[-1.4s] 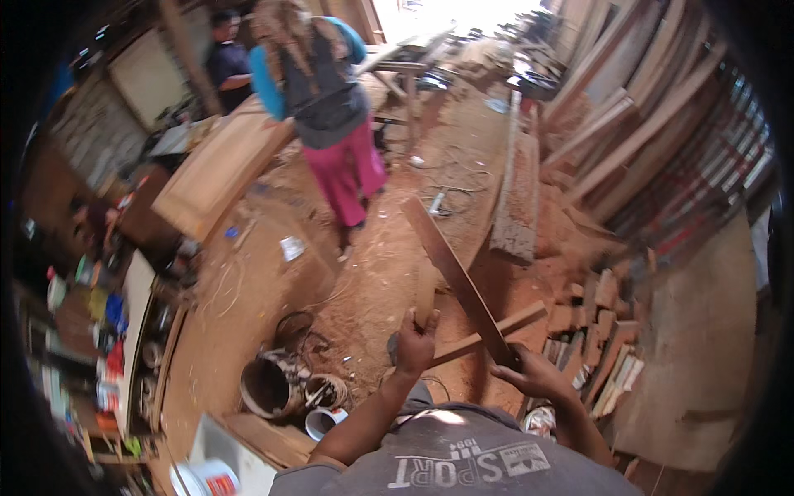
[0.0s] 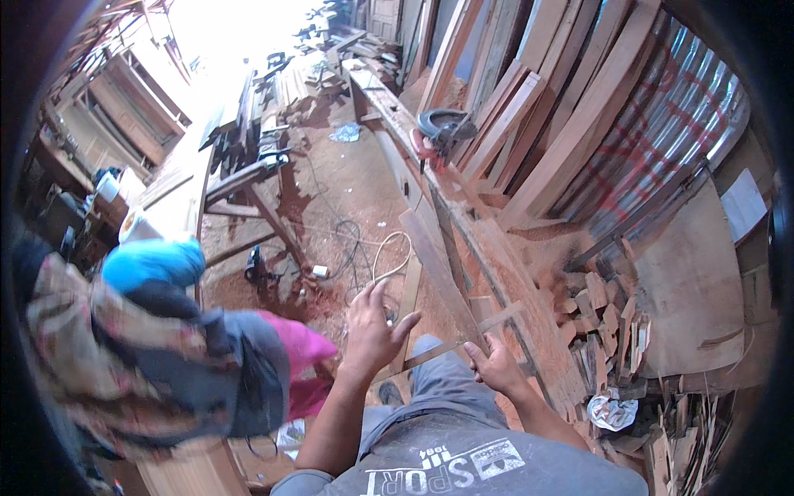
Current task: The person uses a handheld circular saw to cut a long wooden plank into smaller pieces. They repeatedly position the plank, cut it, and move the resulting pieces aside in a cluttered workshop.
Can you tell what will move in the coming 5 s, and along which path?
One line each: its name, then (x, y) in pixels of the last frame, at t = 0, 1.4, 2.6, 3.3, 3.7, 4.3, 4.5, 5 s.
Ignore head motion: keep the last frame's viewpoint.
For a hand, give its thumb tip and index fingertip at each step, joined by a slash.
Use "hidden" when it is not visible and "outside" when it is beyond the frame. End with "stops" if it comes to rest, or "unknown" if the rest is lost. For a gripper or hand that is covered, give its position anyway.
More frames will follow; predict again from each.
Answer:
wooden cross-shaped saw guide: (440, 304) (398, 112) (387, 107) stops
red and grey circular saw: (442, 134) (452, 140) (461, 169) (426, 179) (418, 240) (448, 339) (446, 358) (431, 387)
long reddish wooden plank: (490, 114) (490, 114) (490, 114) (500, 112) (474, 106) (583, 182) (556, 300) (501, 318)
left hand: (408, 314)/(393, 291) (388, 119)/(380, 116) (477, 103)/(473, 91) (503, 96)/(503, 104) (474, 84)/(475, 95) (581, 156)/(582, 162) (605, 326)/(596, 313) (520, 353)/(548, 349)
right hand: (465, 346)/(472, 341) (404, 173)/(425, 159) (428, 195)/(441, 209) (404, 216)/(411, 231) (396, 270)/(411, 286) (435, 336)/(441, 343) (438, 354)/(441, 360) (426, 381)/(427, 386)

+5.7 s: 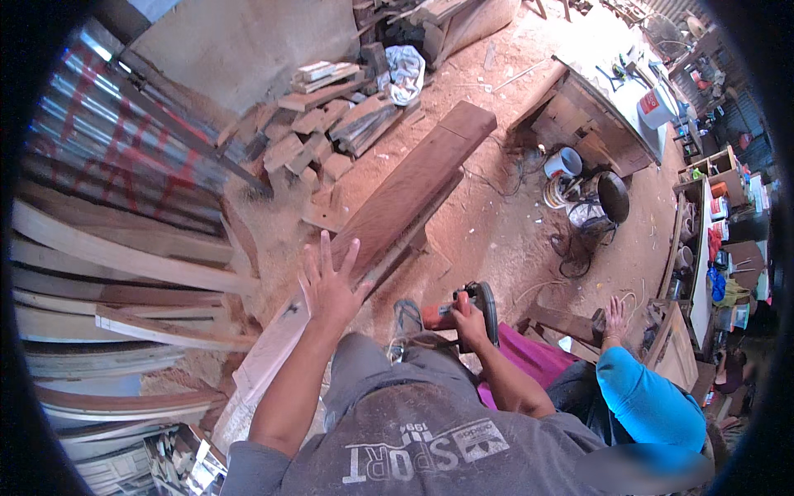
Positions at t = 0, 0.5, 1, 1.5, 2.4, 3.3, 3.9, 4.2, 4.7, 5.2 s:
wooden cross-shaped saw guide: (218, 457) (218, 457) (218, 457) (218, 457) (223, 361) (403, 192) (399, 184) (394, 193) (388, 196) (385, 197)
red and grey circular saw: (464, 315) (481, 292) (495, 250) (441, 315) (465, 280) (551, 242) (530, 227) (534, 231) (540, 231) (538, 224)
long reddish wooden plank: (360, 242) (361, 273) (357, 281) (356, 249) stops
left hand: (361, 284)/(350, 243) (372, 291)/(357, 251) (363, 278)/(337, 251) (231, 450)/(227, 466) (260, 406)/(239, 413) (403, 263)/(365, 205) (416, 242)/(377, 186) (413, 243)/(372, 189) stops
right hand: (453, 310)/(456, 308) (484, 271)/(485, 275) (507, 218)/(499, 222) (424, 305)/(436, 307) (453, 283)/(465, 283) (538, 226)/(541, 234) (518, 224)/(519, 230) (524, 229)/(524, 233) stops

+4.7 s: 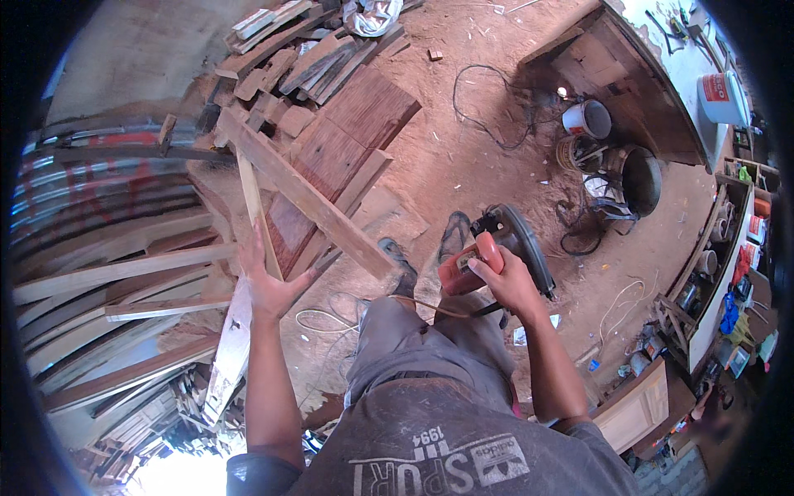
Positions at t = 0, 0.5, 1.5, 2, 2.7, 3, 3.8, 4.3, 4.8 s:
wooden cross-shaped saw guide: (295, 206) (294, 207) (306, 199) (305, 179) (296, 175) (286, 178) (278, 180) stops
red and grey circular saw: (494, 258) (491, 252) (503, 257) (630, 193) (401, 232) (384, 224) (395, 212) (393, 214) (384, 217)
left hand: (314, 273)/(257, 219) (312, 272)/(256, 219) (318, 264)/(262, 214) (330, 259)/(274, 206) stops
right hand: (473, 261)/(483, 253) (465, 266)/(479, 253) (485, 298)/(505, 273) (601, 318)/(670, 214) (408, 280)/(433, 251) (399, 266)/(417, 237) (413, 252)/(430, 225) (415, 245)/(424, 221) (411, 237)/(417, 232)

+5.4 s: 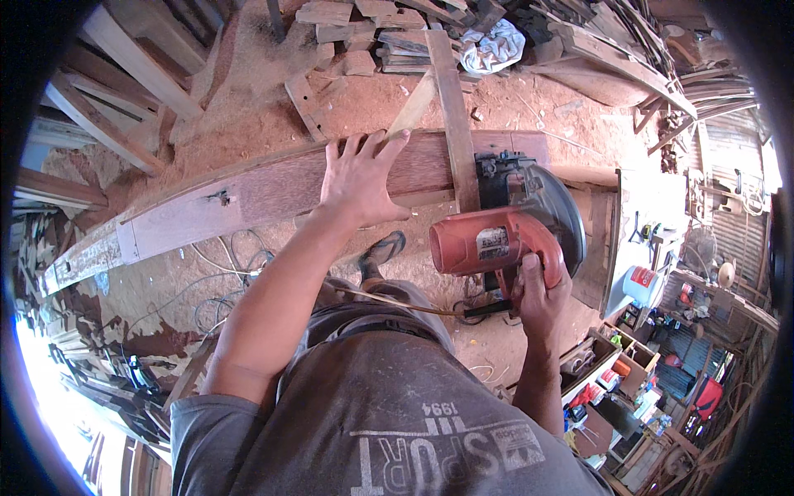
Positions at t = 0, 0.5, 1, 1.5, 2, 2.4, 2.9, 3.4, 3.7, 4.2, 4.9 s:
red and grey circular saw: (511, 226) (511, 223) (511, 221) (511, 221) (511, 217) (513, 217) (512, 213) (511, 209) (510, 206) (509, 201) (509, 196)
right hand: (529, 255)/(527, 246) (533, 248)/(526, 249) (535, 244)/(526, 254) (532, 239)/(523, 238) (531, 238)/(524, 239) (532, 239)/(524, 238) (524, 237)/(522, 231) (523, 229)/(520, 232) (524, 227)/(520, 235) (524, 223)/(520, 225) (523, 218)/(518, 220)

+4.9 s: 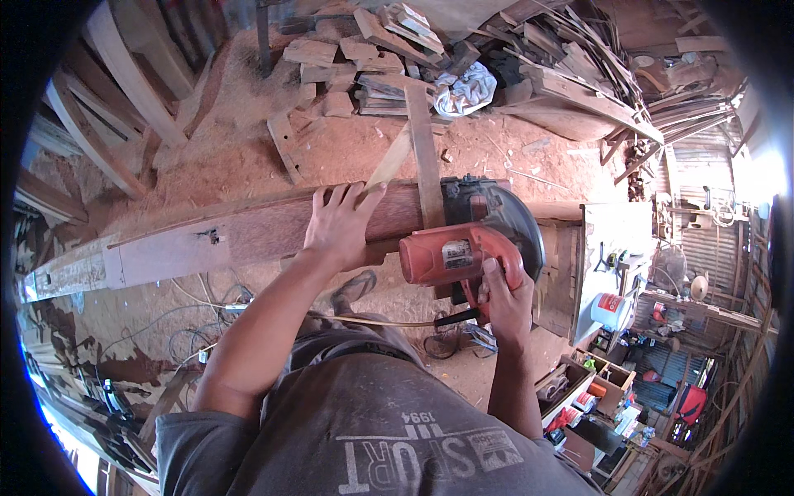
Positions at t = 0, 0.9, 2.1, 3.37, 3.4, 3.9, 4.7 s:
wooden cross-shaped saw guide: (413, 169) (416, 171) (415, 171) (409, 169) (408, 169) (409, 177) (137, 200)
red and grey circular saw: (475, 242) (475, 236) (474, 222) (472, 196) (472, 196) (494, 249) (447, 288)
left hand: (369, 242)/(377, 184) (380, 251)/(381, 185) (381, 259)/(381, 186) (378, 257)/(371, 193) (378, 257)/(370, 192) (372, 253)/(371, 181) (172, 260)/(146, 243)
right hand: (488, 261)/(483, 263) (492, 252)/(485, 263) (489, 239)/(483, 247) (479, 199)/(475, 213) (478, 198)/(473, 211) (502, 258)/(497, 254) (444, 281)/(447, 281)

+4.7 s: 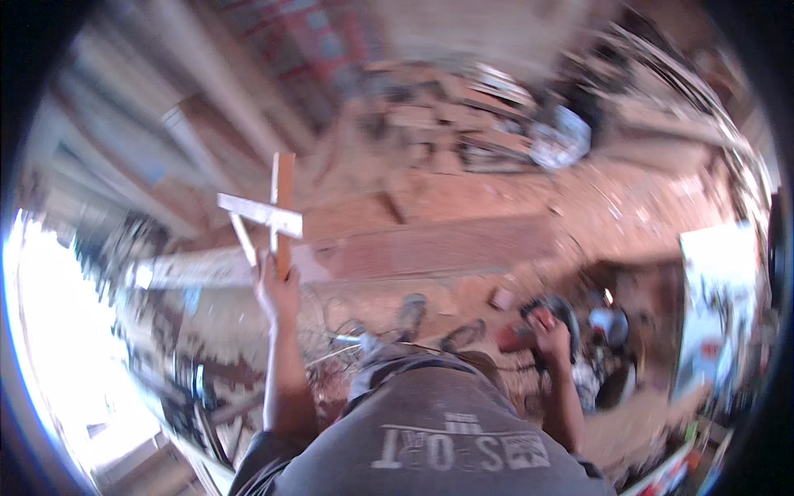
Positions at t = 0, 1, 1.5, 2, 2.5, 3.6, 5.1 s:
wooden cross-shaped saw guide: (268, 221) (213, 255) (213, 264) (213, 264) (213, 264) (208, 253) (445, 240)
red and grey circular saw: (538, 327) (510, 339) (514, 351) (520, 357) (526, 354) (518, 355) (517, 371)
long reddish wooden plank: (416, 250) (416, 250) (386, 254) (271, 93) (402, 241) (399, 248) (399, 248)
left hand: (292, 271)/(271, 255) (223, 283)/(215, 273) (417, 282)/(422, 231) (264, 108)/(245, 75) (263, 248)/(278, 232) (228, 270)/(199, 281) (406, 282)/(401, 214)
right hand: (534, 319)/(540, 321) (491, 344)/(511, 347) (488, 350)/(506, 355) (498, 350)/(511, 354) (502, 345)/(515, 348) (500, 350)/(515, 353) (497, 363)/(507, 369)

